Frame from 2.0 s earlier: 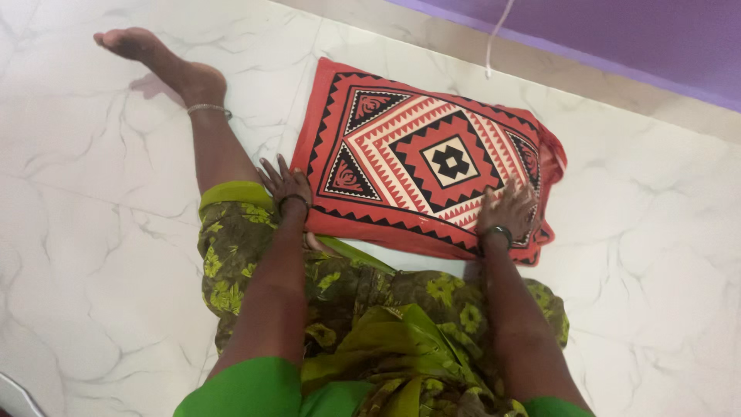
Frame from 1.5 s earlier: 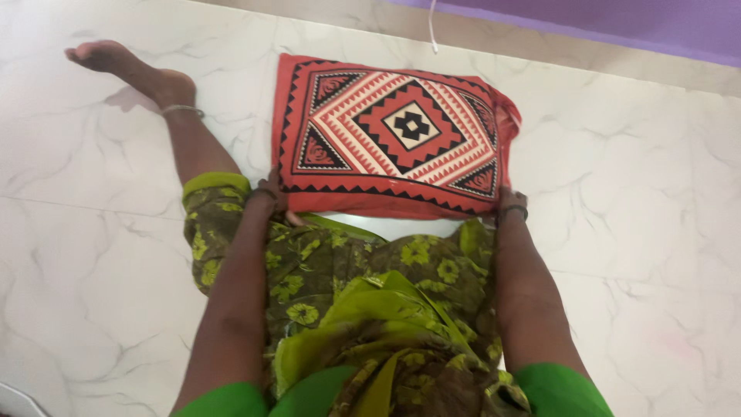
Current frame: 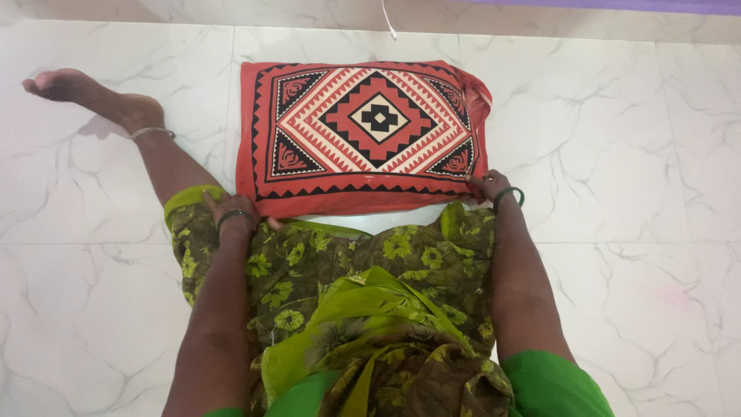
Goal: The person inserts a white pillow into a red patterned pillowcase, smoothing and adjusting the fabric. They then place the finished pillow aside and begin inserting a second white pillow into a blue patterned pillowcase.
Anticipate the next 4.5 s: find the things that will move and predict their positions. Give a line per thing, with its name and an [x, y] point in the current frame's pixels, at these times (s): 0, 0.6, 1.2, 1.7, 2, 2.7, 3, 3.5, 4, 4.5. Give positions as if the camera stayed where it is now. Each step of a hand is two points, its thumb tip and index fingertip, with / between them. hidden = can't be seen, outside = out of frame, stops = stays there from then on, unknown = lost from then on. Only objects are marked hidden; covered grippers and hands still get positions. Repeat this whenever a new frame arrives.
pillow in red patterned pillowcase: [365, 136] [364, 134] [345, 128] [303, 112] [300, 112] [294, 109] [298, 108] [300, 118] [300, 120] [311, 120]
left hand: [263, 215]/[243, 208] [249, 199]/[238, 185] [170, 145]/[165, 142] [378, 221]/[384, 208] [365, 231]/[380, 214] [357, 192]/[369, 171] [368, 167]/[376, 154] [370, 249]/[372, 240] [372, 250]/[383, 232] [399, 240]/[410, 228]
right hand: [466, 177]/[482, 179] [486, 162]/[490, 159] [422, 196]/[424, 178] [395, 210]/[395, 183] [390, 227]/[395, 215] [373, 233]/[373, 195] [368, 224]/[369, 196] [403, 230]/[395, 223] [426, 131]/[431, 132] [477, 124]/[461, 127]

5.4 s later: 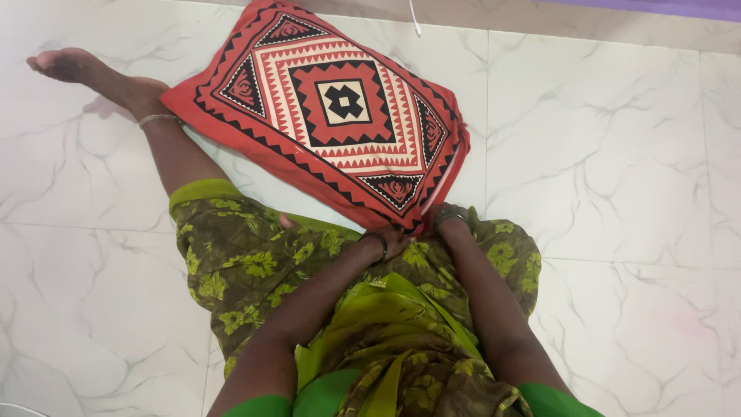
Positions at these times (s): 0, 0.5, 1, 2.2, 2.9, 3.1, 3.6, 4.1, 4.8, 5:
pillow in red patterned pillowcase: [326, 116] [324, 118] [333, 121] [370, 125] [372, 122] [371, 123] [376, 127] [387, 162] [379, 133] [378, 130]
left hand: [413, 239]/[401, 241] [371, 204]/[368, 203] [360, 229]/[350, 235] [270, 184]/[295, 184] [245, 174]/[257, 177] [252, 163]/[245, 165] [234, 177]/[235, 176] [170, 77]/[189, 82] [240, 171]/[258, 156] [245, 163]/[253, 150]
right hand: [421, 241]/[432, 221] [443, 197]/[447, 194] [471, 133]/[471, 142] [503, 160]/[498, 174] [507, 163]/[482, 169] [483, 159]/[463, 168] [498, 166]/[498, 169] [588, 98]/[596, 97] [496, 169]/[488, 175] [497, 162]/[488, 173]

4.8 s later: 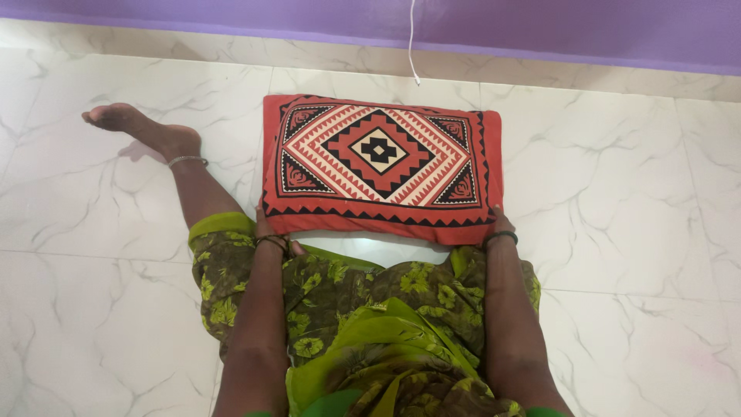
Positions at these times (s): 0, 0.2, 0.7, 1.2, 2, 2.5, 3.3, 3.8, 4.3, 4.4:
pillow in red patterned pillowcase: [381, 164] [380, 162] [379, 165] [385, 171] [388, 143] stops
left hand: [254, 199]/[271, 186] [258, 193]/[266, 181] [251, 169]/[250, 167] [261, 192]/[256, 187] [347, 176]/[338, 153] [348, 175]/[342, 150] [414, 138]/[410, 118] [322, 110]/[306, 103] [388, 174]/[388, 151] [394, 184]/[383, 162]
right hand: [495, 199]/[489, 205] [496, 192]/[488, 203] [498, 183]/[499, 201] [538, 198]/[554, 207] [342, 149]/[353, 128] [478, 141]/[491, 136] [431, 164]/[440, 145] stops

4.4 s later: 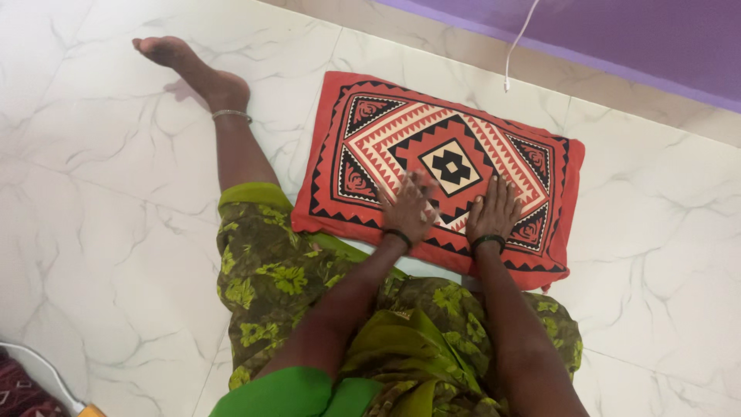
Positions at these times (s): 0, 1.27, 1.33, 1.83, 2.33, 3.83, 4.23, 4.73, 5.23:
pillow in red patterned pillowcase: [442, 177] [442, 177] [442, 177] [442, 177] [442, 177] [439, 180] [444, 187] [448, 194] [440, 183]
left hand: [433, 208]/[427, 180] [372, 156]/[362, 130] [372, 154]/[362, 129] [373, 155]/[363, 130] [372, 155]/[362, 129] [337, 197]/[311, 195] [339, 181]/[322, 186] [351, 160]/[342, 154] [349, 159]/[348, 151]
right hand: [480, 197]/[496, 176] [372, 159]/[385, 131] [383, 146]/[400, 118] [534, 162]/[557, 160] [434, 186]/[457, 163] [506, 256]/[515, 255] [537, 251]/[547, 248] [528, 258]/[541, 235] [523, 262]/[539, 248]

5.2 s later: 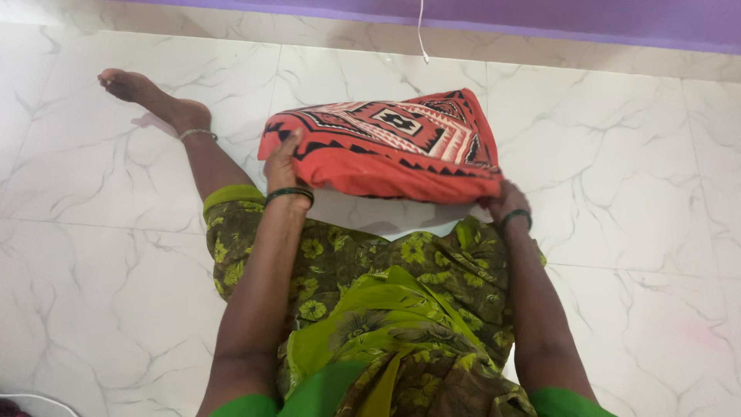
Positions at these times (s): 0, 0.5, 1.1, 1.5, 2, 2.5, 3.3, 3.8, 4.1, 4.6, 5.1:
pillow in red patterned pillowcase: [388, 142] [408, 173] [405, 148] [401, 153] [393, 144] stops
left hand: [298, 131]/[297, 128] [252, 110]/[258, 108] [301, 179]/[281, 175] [292, 188]/[278, 180] [381, 182]/[347, 142] [370, 185]/[347, 145] [381, 180]/[346, 146] [380, 181]/[346, 145] [380, 180]/[345, 144] [399, 169]/[361, 140] [413, 134]/[397, 109]
right hand: [485, 204]/[496, 188] [544, 137]/[550, 125] [463, 203]/[475, 178] [462, 203]/[473, 177] [462, 198]/[476, 174] [351, 182]/[352, 154] [488, 148]/[512, 141] [403, 180]/[430, 166] [484, 167]/[509, 167] [429, 167]/[448, 147] [434, 167]/[452, 147]

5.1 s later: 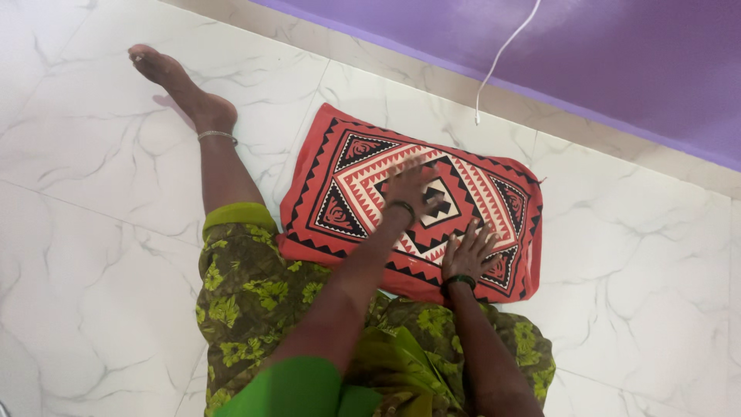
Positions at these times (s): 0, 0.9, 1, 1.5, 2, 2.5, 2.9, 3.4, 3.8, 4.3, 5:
left hand: [441, 199]/[430, 167] [381, 205]/[366, 175] [384, 195]/[372, 165] [328, 190]/[304, 178] [409, 205]/[385, 176] [336, 198]/[306, 178] [330, 202]/[298, 188] [331, 202]/[297, 185] [332, 201]/[298, 186] [454, 250]/[460, 222] [351, 201]/[333, 176]
right hand: [453, 236]/[476, 219] [452, 236]/[476, 221] [452, 235]/[477, 221] [451, 232]/[477, 219] [452, 234]/[477, 220] [453, 230]/[478, 217] [419, 221]/[443, 202] [390, 211]/[417, 188] [479, 228]/[511, 221] stops

